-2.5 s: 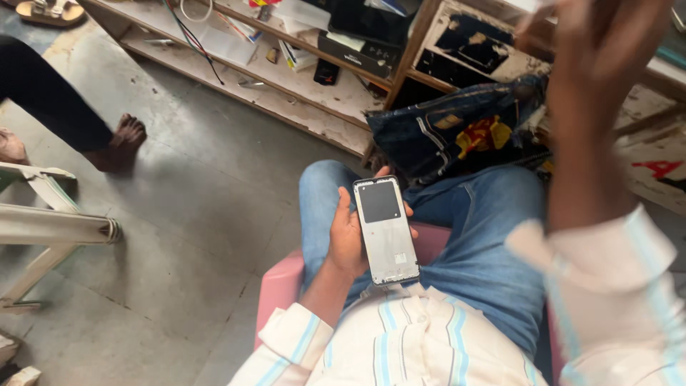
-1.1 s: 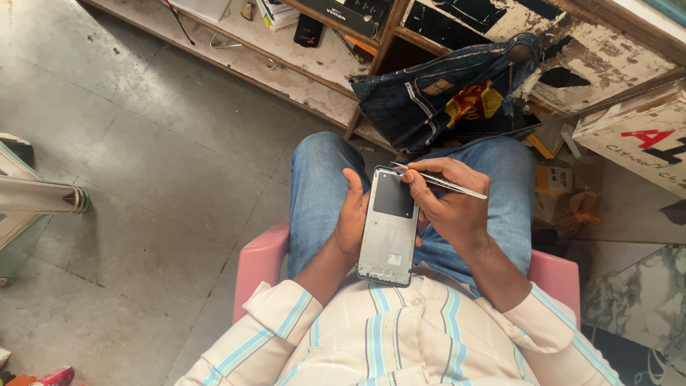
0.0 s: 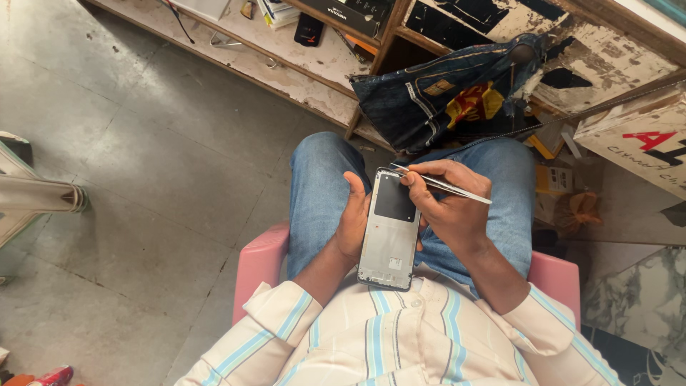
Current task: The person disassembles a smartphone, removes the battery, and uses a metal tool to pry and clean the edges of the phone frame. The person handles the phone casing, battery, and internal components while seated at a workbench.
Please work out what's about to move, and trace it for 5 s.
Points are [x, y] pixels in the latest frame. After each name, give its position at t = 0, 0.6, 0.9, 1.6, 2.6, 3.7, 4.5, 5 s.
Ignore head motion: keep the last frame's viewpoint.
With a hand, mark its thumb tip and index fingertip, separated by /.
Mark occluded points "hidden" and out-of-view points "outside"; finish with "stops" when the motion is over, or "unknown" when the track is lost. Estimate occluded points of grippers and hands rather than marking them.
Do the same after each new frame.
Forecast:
metal tweezers: [443, 184] [434, 184] [433, 182] [442, 180] [415, 165] [470, 151] [480, 147] [463, 165]
left hand: [341, 176]/[417, 188] [346, 177]/[417, 198] [347, 178]/[417, 198] [346, 176]/[421, 195] [350, 176]/[422, 198] [352, 172]/[428, 176] [340, 167]/[412, 158] [339, 169]/[412, 162]
right hand: [409, 176]/[410, 169] [398, 180]/[401, 170] [398, 184]/[398, 173] [405, 180]/[406, 170] [390, 178]/[391, 159] [442, 145]/[444, 143] [456, 146]/[456, 126] [435, 163]/[432, 148]

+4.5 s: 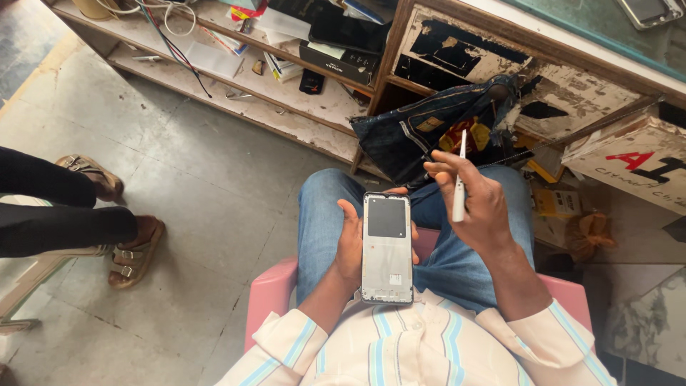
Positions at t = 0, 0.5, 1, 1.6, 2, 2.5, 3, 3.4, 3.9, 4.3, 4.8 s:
metal tweezers: [461, 177] [447, 194] [432, 207] [430, 207] [431, 209] [429, 210] [424, 208] [429, 211] [426, 213] [427, 207] [429, 212]
left hand: [335, 200]/[403, 189] [334, 202]/[403, 192] [338, 205]/[410, 217] stops
right hand: [439, 177]/[438, 159] [421, 193]/[418, 179] [405, 203]/[402, 193] [404, 203]/[402, 193] [403, 205]/[401, 194] [401, 207]/[399, 195] [397, 207]/[393, 196] [399, 207]/[397, 196] [398, 209]/[397, 197] [398, 210]/[398, 193] [397, 212]/[399, 202]

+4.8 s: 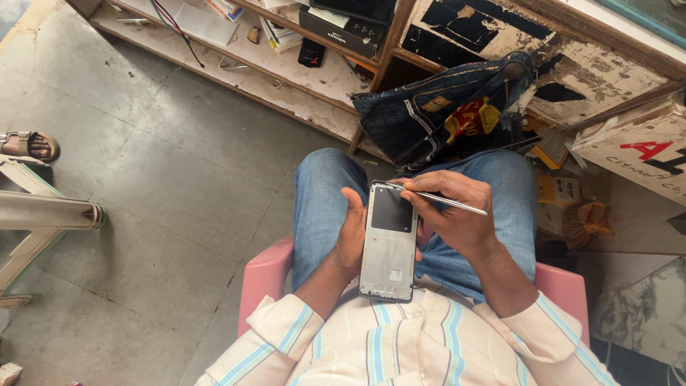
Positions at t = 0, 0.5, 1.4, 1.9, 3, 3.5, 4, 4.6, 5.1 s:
metal tweezers: [437, 198] [428, 205] [437, 206] [428, 209] [426, 201] [423, 201] [418, 205] [421, 207] [428, 215]
left hand: [338, 192]/[414, 206] [342, 191]/[403, 185] [345, 191]/[408, 187] [348, 195]/[413, 206] [346, 198]/[412, 209] [342, 196]/[397, 172] [351, 204]/[397, 174] [364, 208]/[398, 181] [373, 205]/[404, 203]
right hand: [404, 198]/[406, 187] [397, 199]/[402, 193] [404, 196]/[409, 193] [395, 198]/[401, 194] [390, 195]/[395, 184] [388, 192]/[394, 179] [381, 197]/[388, 185] [388, 193]/[394, 186] [383, 199]/[391, 189]

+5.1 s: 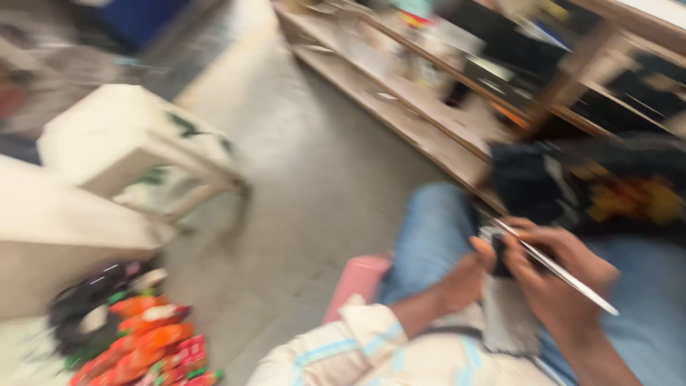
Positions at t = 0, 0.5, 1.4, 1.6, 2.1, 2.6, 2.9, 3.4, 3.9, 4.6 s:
silver smartphone frame with black patch: [508, 292] [530, 287] [554, 372] [560, 374] [577, 377] [578, 379] [579, 381] [567, 351] [559, 308] [531, 271]
metal tweezers: [555, 268] [567, 247] outside outside outside outside outside outside outside outside
left hand: [489, 242]/[520, 254] [492, 232]/[515, 256] [519, 293]/[589, 324] [527, 302]/[605, 316] [550, 297]/[630, 324] [538, 290]/[632, 308] [536, 285]/[645, 300] [522, 252]/[628, 272] [521, 217]/[615, 237] [495, 192]/[565, 209]
right hand: [508, 236]/[521, 230] [536, 234]/[538, 229] [583, 297]/[592, 281] [583, 301]/[591, 285] [610, 317]/[623, 299] [633, 337]/[645, 318] [682, 338]/[684, 315] outside outside outside

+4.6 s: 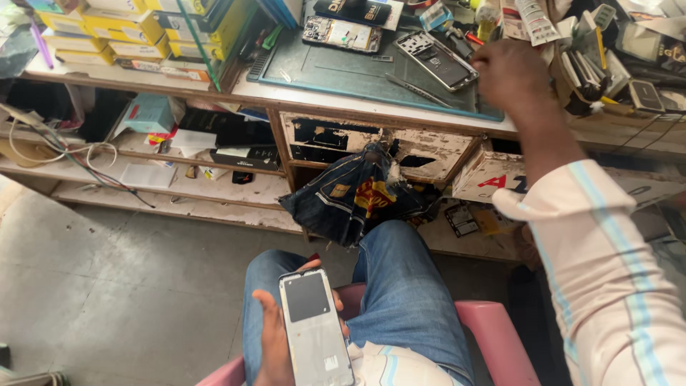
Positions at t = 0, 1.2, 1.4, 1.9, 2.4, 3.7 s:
silver smartphone frame with black patch: [315, 331] [294, 335] [305, 352] outside outside outside
long thin metal pry tool: hidden hidden [587, 51] [424, 281] [451, 341] [430, 362]
left hand: [252, 293]/[315, 264] [224, 301]/[292, 264] [238, 309]/[308, 274] [282, 361]/[358, 311] [294, 349]/[381, 347] [308, 351]/[376, 344]
right hand: [475, 67]/[475, 67] [553, 5]/[553, 11] [587, 52]/[597, 47] [414, 293]/[417, 274] [391, 343]/[387, 331] [369, 358]/[364, 352]

